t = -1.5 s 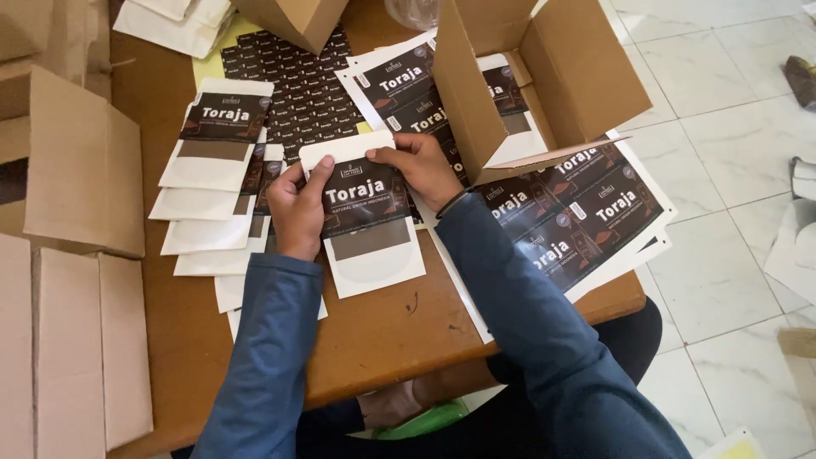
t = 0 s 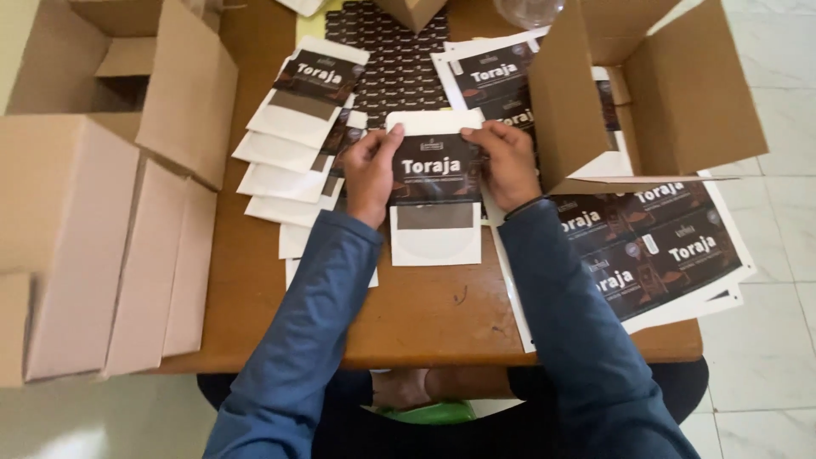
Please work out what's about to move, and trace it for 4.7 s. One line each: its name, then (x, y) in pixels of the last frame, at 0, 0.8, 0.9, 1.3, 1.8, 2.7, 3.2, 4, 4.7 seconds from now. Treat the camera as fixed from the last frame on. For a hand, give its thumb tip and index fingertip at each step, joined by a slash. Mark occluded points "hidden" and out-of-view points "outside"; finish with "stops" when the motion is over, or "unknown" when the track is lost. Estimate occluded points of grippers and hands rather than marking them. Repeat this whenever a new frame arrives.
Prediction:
white pouch with dark Toraja label: (435, 187) (436, 190) (437, 189) (440, 197) (440, 192) (440, 191) (436, 206) stops
left hand: (399, 127)/(400, 143) (406, 131)/(407, 144) (408, 131)/(409, 143) (435, 137)/(427, 141) (376, 115)/(419, 112) (413, 138)/(407, 144) (435, 147)/(422, 162) (437, 147)/(429, 158) (437, 146)/(430, 156)
right hand: (460, 130)/(466, 133) (454, 129)/(455, 131) (455, 131)/(456, 133) (444, 136)/(451, 139) (449, 144)/(441, 143) (481, 111)/(444, 123) (426, 146)/(437, 146) stops

